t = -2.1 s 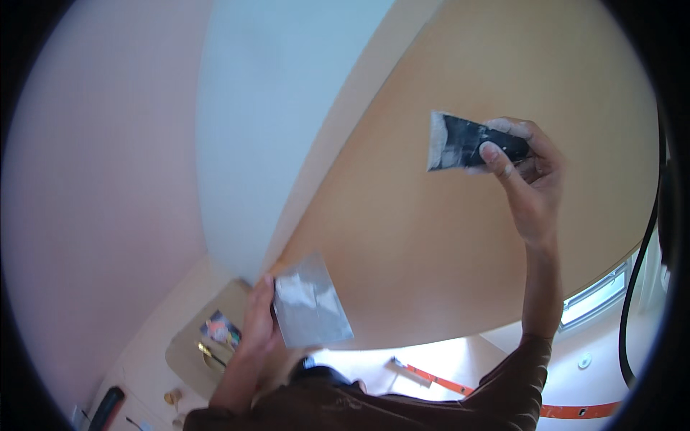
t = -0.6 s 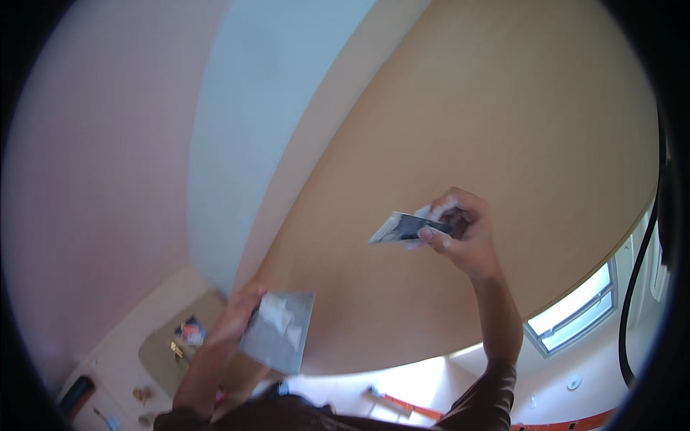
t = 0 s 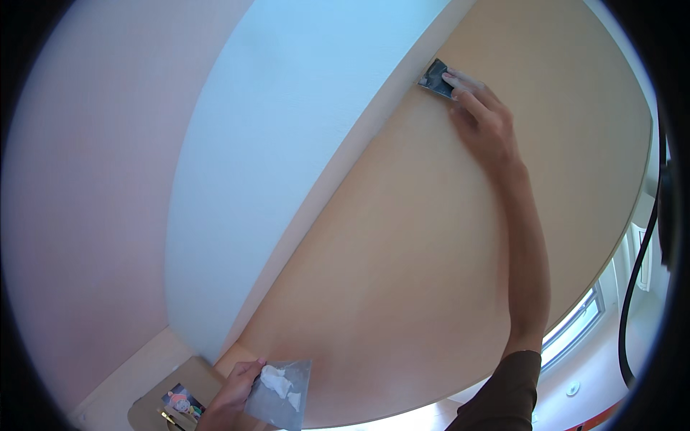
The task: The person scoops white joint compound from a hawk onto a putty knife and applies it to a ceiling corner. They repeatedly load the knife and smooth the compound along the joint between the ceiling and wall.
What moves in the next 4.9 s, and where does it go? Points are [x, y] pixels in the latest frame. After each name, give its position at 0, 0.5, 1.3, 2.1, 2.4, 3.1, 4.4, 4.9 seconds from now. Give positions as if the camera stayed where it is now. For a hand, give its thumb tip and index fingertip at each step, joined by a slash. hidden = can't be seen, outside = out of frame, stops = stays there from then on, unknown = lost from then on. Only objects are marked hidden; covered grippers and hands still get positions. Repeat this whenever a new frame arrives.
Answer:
small black putty knife: [443, 83] [452, 70] [448, 77] [508, 65] [494, 63] [506, 64] [357, 412] [384, 411]
wide metal scraper (hawk) with white compound: [279, 393] [281, 393] [283, 394] [283, 391] [281, 391] [278, 391] [311, 412] [290, 416]
left hand: [261, 359]/[274, 373] [261, 358]/[276, 374] [261, 359]/[276, 373] [261, 357]/[274, 373] [258, 357]/[272, 372] [259, 356]/[272, 371] [277, 380]/[297, 384] [241, 382]/[267, 391]
right hand: [461, 101]/[459, 95] [467, 87]/[467, 78] [471, 99]/[453, 83] [516, 49]/[514, 44] [500, 49]/[498, 49] [515, 54]/[513, 51] [375, 417]/[366, 427] [402, 413]/[392, 417]

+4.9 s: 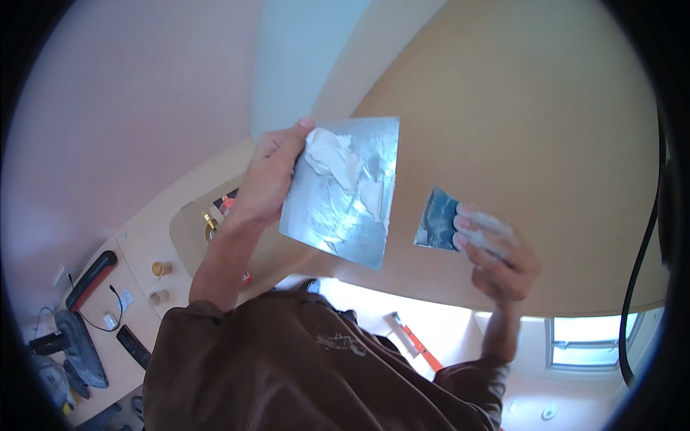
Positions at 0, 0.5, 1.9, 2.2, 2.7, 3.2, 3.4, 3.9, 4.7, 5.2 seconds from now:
small black putty knife: [451, 225] [399, 211] outside outside outside outside outside outside outside outside
wide metal scraper (hawk) with white compound: [342, 189] [341, 195] [318, 202] [318, 200] [319, 199] [321, 199] [320, 201] stops
left hand: [305, 118]/[330, 147] [306, 130]/[323, 169] [296, 155]/[314, 178] [296, 153]/[314, 176] [299, 154]/[316, 176] [299, 155]/[316, 177] [297, 155]/[314, 179] stops
right hand: [468, 244]/[458, 235] [422, 239]/[413, 221] outside outside outside outside [542, 5]/outside [556, 13]/outside [548, 8]/outside [544, 6]/outside

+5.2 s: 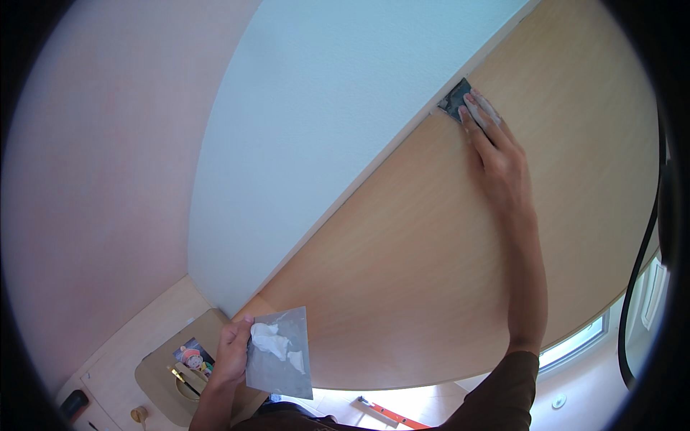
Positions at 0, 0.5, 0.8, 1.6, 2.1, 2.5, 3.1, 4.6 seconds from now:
small black putty knife: [460, 103] [460, 110] [485, 125] [503, 110] [481, 131] [465, 135] [404, 231] [344, 315]
wide metal scraper (hawk) with white compound: [279, 352] [276, 352] [274, 352] [273, 352] [273, 353] [276, 351] [275, 350] [276, 377]
left hand: [245, 315]/[267, 333] [241, 316]/[262, 334] [239, 316]/[258, 335] [239, 316]/[256, 337] [238, 316]/[259, 337] [238, 314]/[259, 335] [244, 311]/[261, 322] [247, 331]/[257, 359]
right hand: [476, 124]/[467, 110] [473, 128]/[469, 117] [501, 151]/[495, 134] [519, 111]/[514, 99] [501, 130]/[494, 117] [485, 131]/[479, 119] [417, 243]/[415, 229] [343, 321]/[334, 307]

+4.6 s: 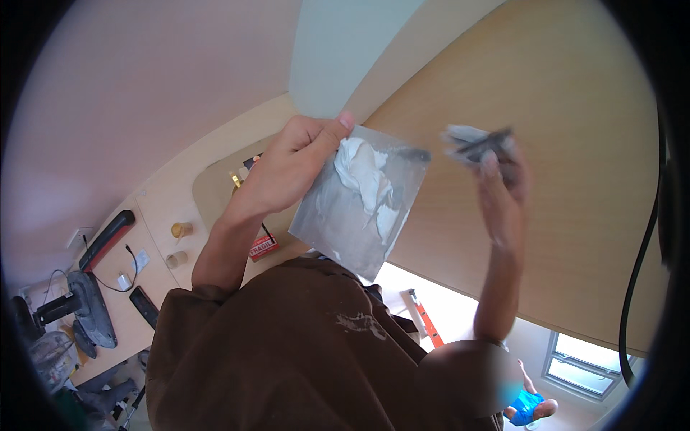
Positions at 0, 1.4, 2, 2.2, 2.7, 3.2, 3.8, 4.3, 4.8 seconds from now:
small black putty knife: [485, 147] [441, 170] [458, 180] [459, 181] [446, 176] [450, 178] [485, 196] [438, 232] [427, 224]
wide metal scraper (hawk) with white compound: [360, 199] [372, 174] [387, 190] [388, 191] [378, 185] [381, 177] [378, 193] stops
left hand: [346, 114]/[344, 165] [294, 132]/[304, 116] [333, 151]/[294, 110] [335, 158]/[304, 116] [326, 165]/[294, 114] [304, 153]/[290, 111] [366, 145]/[370, 153] [365, 141]/[368, 152] [363, 140]/[368, 150]
right hand: [481, 154]/[475, 131] [442, 180]/[437, 172] [462, 192]/[450, 181] [463, 191]/[450, 182] [450, 183]/[438, 172] [454, 183]/[444, 176] [477, 208]/[480, 197] [460, 250]/[459, 232] [466, 234]/[449, 226]

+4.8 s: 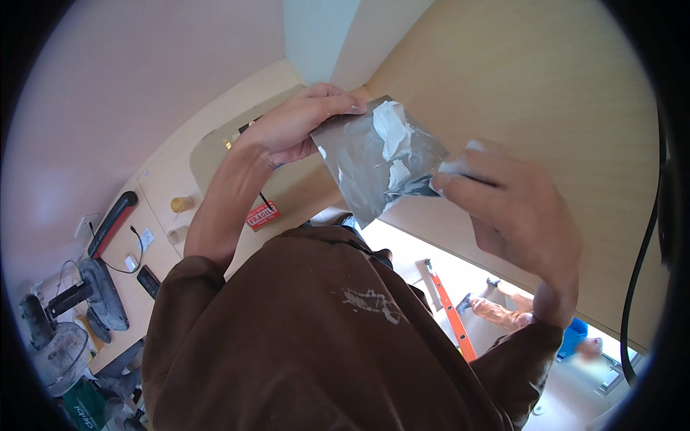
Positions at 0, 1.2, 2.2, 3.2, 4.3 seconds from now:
small black putty knife: [429, 185] [452, 191] [475, 167] hidden hidden
wide metal scraper (hawk) with white compound: [377, 157] [366, 136] [349, 134] [355, 158] [356, 160]
left hand: [359, 96]/[366, 108] [330, 93]/[345, 108] [316, 94]/[326, 108] [332, 125]/[343, 135] [334, 131]/[345, 139]
right hand: [475, 199]/[455, 187] [465, 216]/[455, 195] [483, 176]/[484, 163] unknown

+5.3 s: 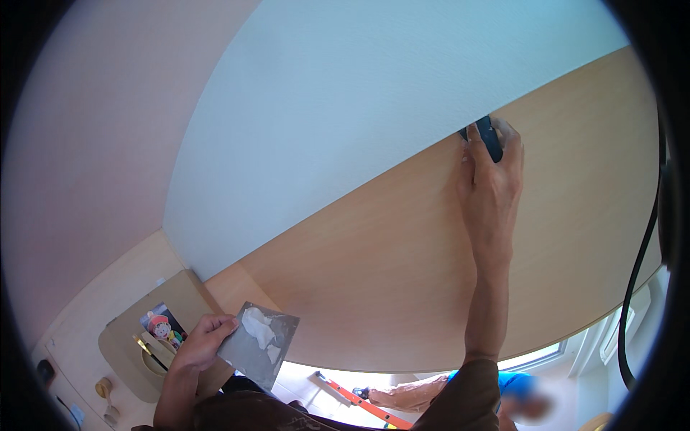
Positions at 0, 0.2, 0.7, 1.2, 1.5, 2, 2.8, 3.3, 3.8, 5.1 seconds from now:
small black putty knife: [483, 133] [481, 130] [486, 136] [500, 163] [486, 176] [465, 202] [368, 337] [368, 354] [361, 351] [362, 321]
wide metal scraper (hawk) with white compound: [260, 344] [260, 343] [258, 343] [257, 345] [255, 346] [257, 345] [294, 331] [306, 341] [300, 340] [257, 317]
left hand: [235, 320]/[244, 327] [234, 320]/[243, 326] [231, 320]/[241, 324] [230, 321]/[242, 326] [229, 322]/[241, 326] [229, 320]/[240, 327] [249, 304]/[264, 309] [264, 316]/[281, 316] [255, 311]/[273, 316] [213, 308]/[227, 305]
right hand: [476, 150]/[474, 124] [473, 148]/[473, 123] [480, 153]/[478, 130] [499, 179]/[502, 160] [489, 177]/[488, 165] [488, 204]/[464, 188] [373, 360]/[367, 338] [357, 375]/[358, 364] [365, 363]/[352, 361] [385, 334]/[374, 320]

